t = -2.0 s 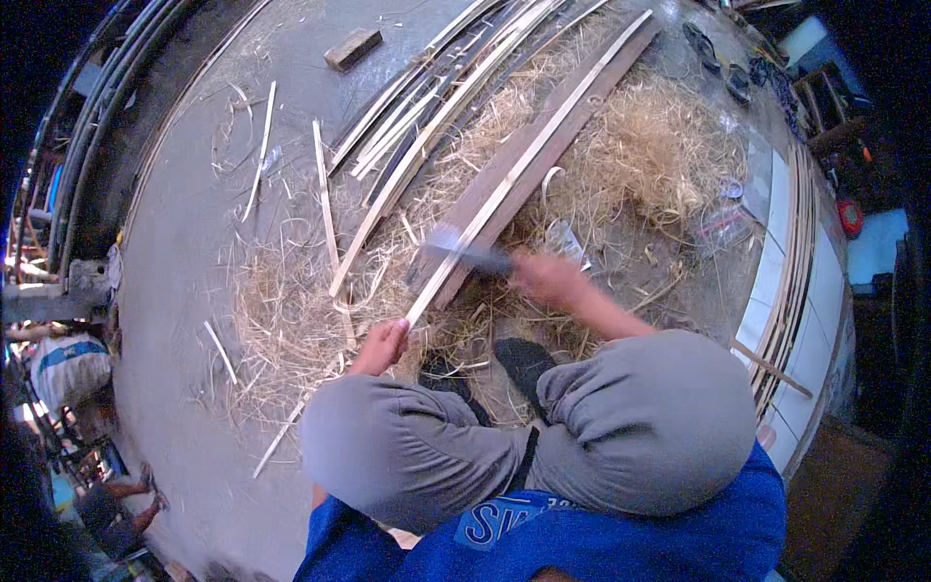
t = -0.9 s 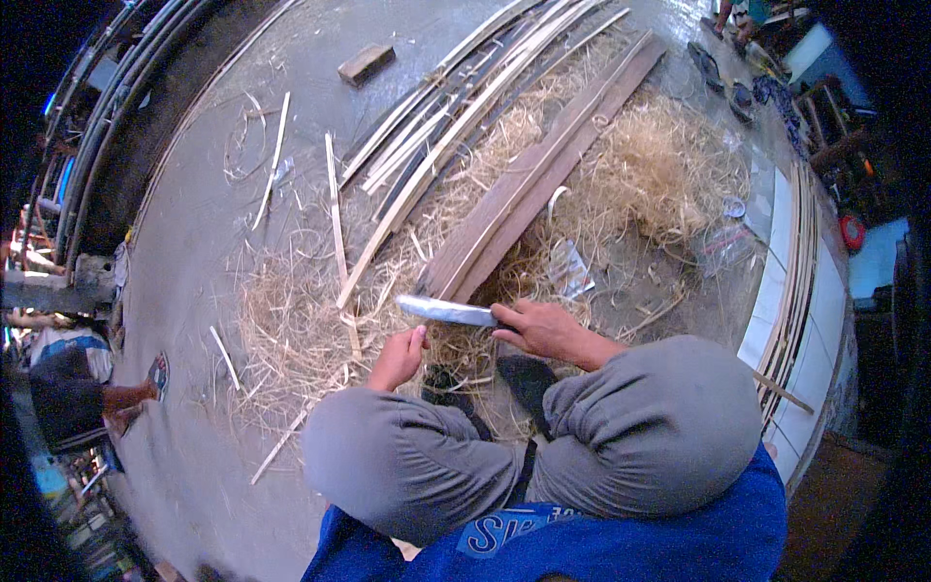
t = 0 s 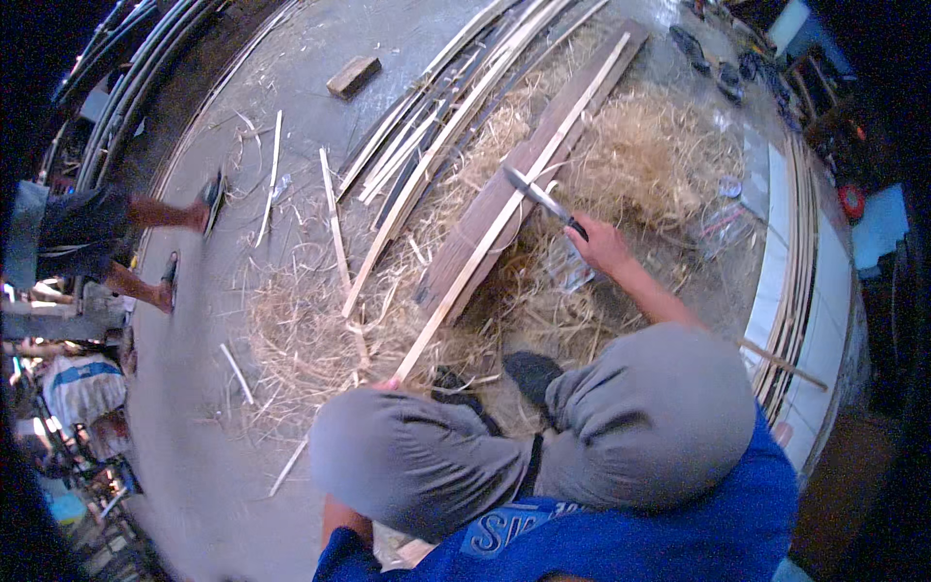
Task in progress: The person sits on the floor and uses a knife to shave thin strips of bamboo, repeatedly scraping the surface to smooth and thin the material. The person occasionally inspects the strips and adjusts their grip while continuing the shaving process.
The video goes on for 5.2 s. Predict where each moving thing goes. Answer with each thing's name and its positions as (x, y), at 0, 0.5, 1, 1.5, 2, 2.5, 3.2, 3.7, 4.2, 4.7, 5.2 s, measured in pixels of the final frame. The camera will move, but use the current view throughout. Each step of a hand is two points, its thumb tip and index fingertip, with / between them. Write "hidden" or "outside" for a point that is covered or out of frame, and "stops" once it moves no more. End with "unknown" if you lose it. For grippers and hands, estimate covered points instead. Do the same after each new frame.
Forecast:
steel knife with dark handle: (547, 202) (515, 247) (488, 311) (477, 302) (484, 281) (573, 194) (475, 316) (478, 284) (547, 209) (503, 247) (555, 195)
thin pale bamboo strip: (495, 230) (510, 231) (513, 241) (492, 245) (483, 250) (488, 273) (473, 275) (465, 277) (461, 296) (462, 297) (446, 313)
left hand: (388, 377)/(400, 392) (421, 344)/(425, 361) (429, 339)/(422, 344) (429, 329)/(428, 339) (432, 322)/(436, 340) (425, 345)/(424, 365) (443, 337)/(432, 341) (430, 339)/(432, 354) (414, 353)/(417, 376) (421, 347)/(430, 364) (407, 365)/(407, 382)
right hand: (561, 232)/(565, 223) (549, 269)/(553, 256) (537, 317)/(540, 303) (523, 302)/(527, 284) (530, 298)/(533, 282) (583, 230)/(589, 219) (521, 336)/(523, 316) (517, 309)/(517, 290) (554, 249)/(560, 240) (535, 268)/(534, 257) (576, 223)/(581, 215)

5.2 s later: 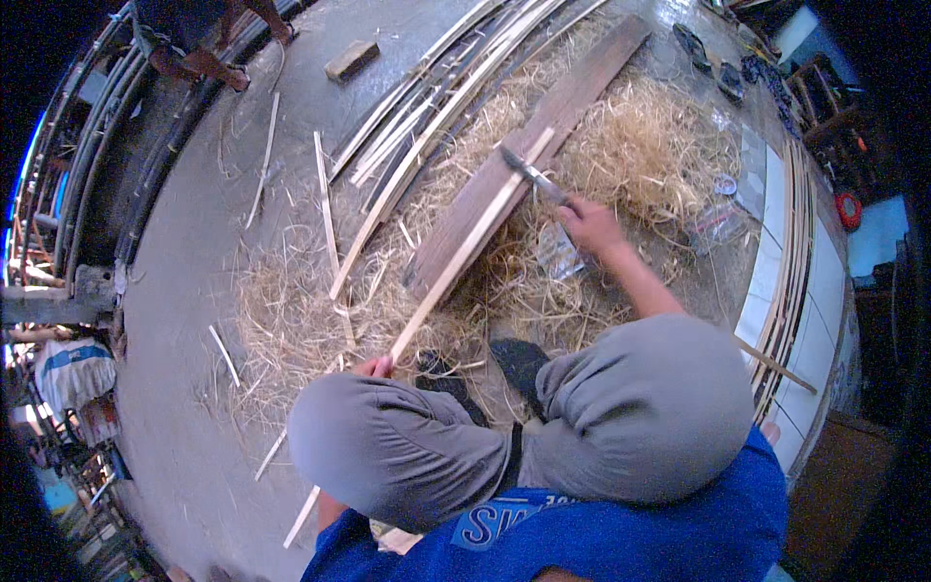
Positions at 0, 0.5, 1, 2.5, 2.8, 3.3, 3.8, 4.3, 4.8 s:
steel knife with dark handle: (540, 180) (518, 205) (484, 265) (488, 238) (509, 228) (479, 253) (515, 199) (569, 167) (517, 219)
thin pale bamboo strip: (429, 303) (427, 312) (425, 319) (419, 321) (424, 322) (414, 324) (410, 341) (400, 356) (389, 384)
left hand: (390, 356)/(391, 373) (396, 350)/(402, 367) (403, 352)/(403, 366) (399, 344)/(403, 364) (406, 336)/(409, 357) (412, 333)/(408, 339) (408, 343)/(412, 361) (378, 395)/(379, 404) (302, 246)/(299, 236)
right hand: (561, 209)/(566, 201) (546, 231)/(549, 217) (528, 277)/(531, 264) (531, 259)/(531, 243) (552, 249)/(552, 231) (527, 266)/(529, 255) (540, 231)/(542, 213) (575, 203)/(584, 200) (536, 256)/(541, 245)

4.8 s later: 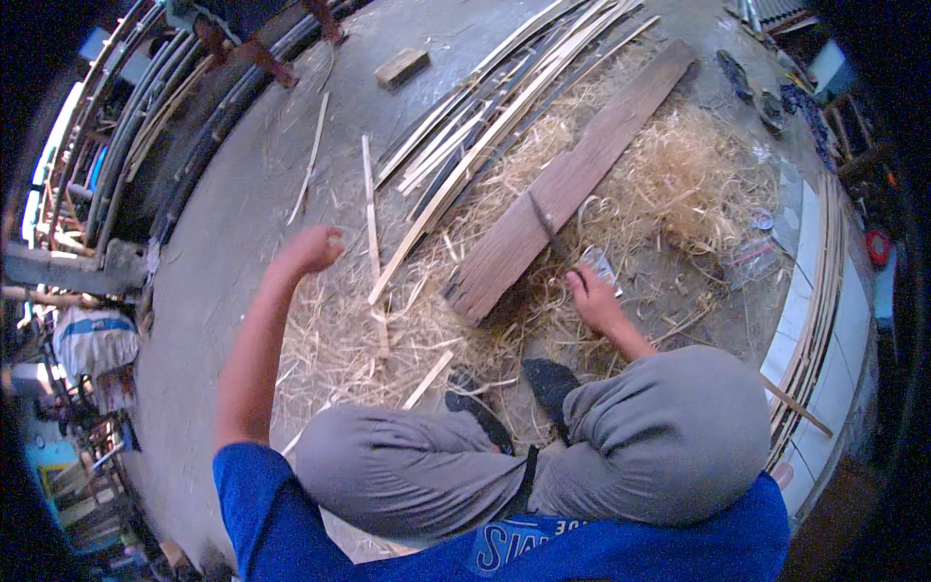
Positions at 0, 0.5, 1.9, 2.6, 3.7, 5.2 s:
steel knife with dark handle: (554, 240) (557, 263) hidden (541, 224) hidden (579, 196)
thin pale bamboo strip: hidden (505, 96) (581, 164) (579, 161) (574, 165) (549, 205)
left hand: (339, 249)/(337, 239) (435, 205)/(434, 203) (574, 167)/(571, 176) (578, 169)/(572, 168) (565, 173)/(563, 176) (445, 341)/(435, 347)
right hand: (570, 278)/(576, 267) (571, 301)/(577, 287) (541, 321)/(542, 304) (561, 273)/(562, 265) (523, 372)/(519, 363) (604, 247)/(607, 239)

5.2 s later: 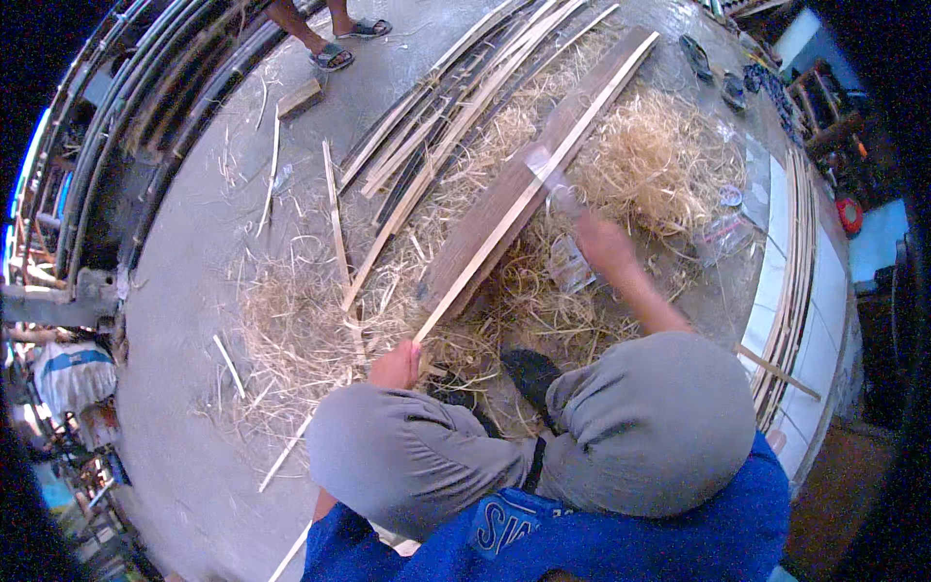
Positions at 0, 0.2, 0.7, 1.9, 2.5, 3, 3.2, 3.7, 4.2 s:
steel knife with dark handle: (557, 185) (494, 265) (466, 315) hidden (617, 172) (483, 299) (557, 195) (509, 239) (482, 272)
thin pale bamboo strip: (527, 195) (548, 175) (563, 145) (506, 217) (519, 201) (516, 210) (505, 218) (492, 227) (486, 231)
left hand: (427, 338)/(417, 345) (436, 308)/(442, 322) (431, 315)/(443, 327) (391, 370)/(391, 383) (406, 353)/(407, 365) (426, 331)/(431, 349) (403, 352)/(410, 366) (420, 344)/(417, 351) (421, 327)/(429, 345)
right hand: (585, 235)/(587, 227) (524, 295)/(523, 285) (569, 237)/(569, 233) (606, 198)/(610, 194) (620, 198)/(626, 196) (533, 293)/(529, 279) (569, 236)/(571, 224) (537, 272)/(538, 258) (519, 294)/(518, 288)

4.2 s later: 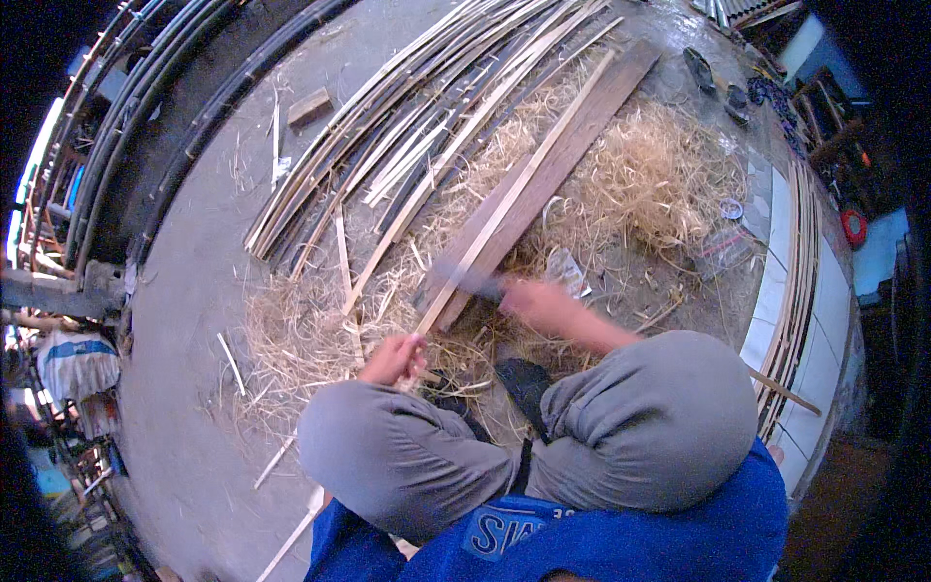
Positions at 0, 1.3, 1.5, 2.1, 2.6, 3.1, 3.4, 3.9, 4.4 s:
steel knife with dark handle: (476, 282) (538, 224) (593, 180) (487, 258) (548, 212) (492, 280) (614, 193) (633, 176) (518, 243)
thin pale bamboo strip: (482, 242) (484, 264) (473, 254) (450, 288) (467, 290) (454, 298) (441, 320) (429, 334) (434, 330)
left hand: (415, 335)/(423, 352) (425, 340)/(414, 348) (413, 338)/(414, 353) (403, 350)/(406, 374) (419, 344)/(420, 365) (404, 354)/(404, 368) (391, 377)/(391, 387) (406, 372)/(404, 381) (418, 345)/(419, 366)
right hand: (511, 305)/(511, 298) (556, 264)/(558, 255) (604, 213)/(605, 212) (529, 275)/(532, 270) (567, 247)/(570, 234) (545, 283)/(541, 268) (620, 213)/(623, 207) (629, 201)/(635, 204) (544, 273)/(545, 257)

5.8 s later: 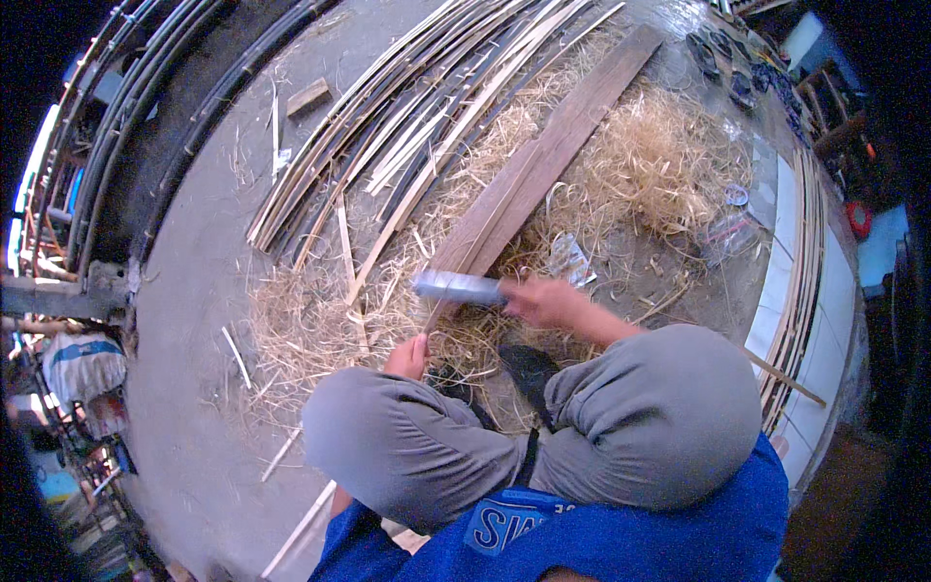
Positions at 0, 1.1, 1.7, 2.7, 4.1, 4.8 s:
steel knife with dark handle: (468, 288) (556, 190) (560, 183) (532, 248) (470, 281) (488, 226)
thin pale bamboo strip: (429, 324) (410, 353) (388, 372) (364, 349) stops
long bamboo strip with dark back: (439, 154) (439, 154) (439, 154) (424, 143) (531, 171) (521, 161)
left hand: (422, 337)/(424, 353) (397, 367)/(398, 384) (399, 370)/(398, 375) (399, 236)/(391, 228) (520, 192)/(514, 189) (534, 164)/(524, 164)
right hand: (517, 297)/(514, 283) (576, 223)/(579, 214) (577, 211)/(583, 208) (549, 280)/(551, 263) (517, 335)/(512, 329) (510, 298)/(508, 290)

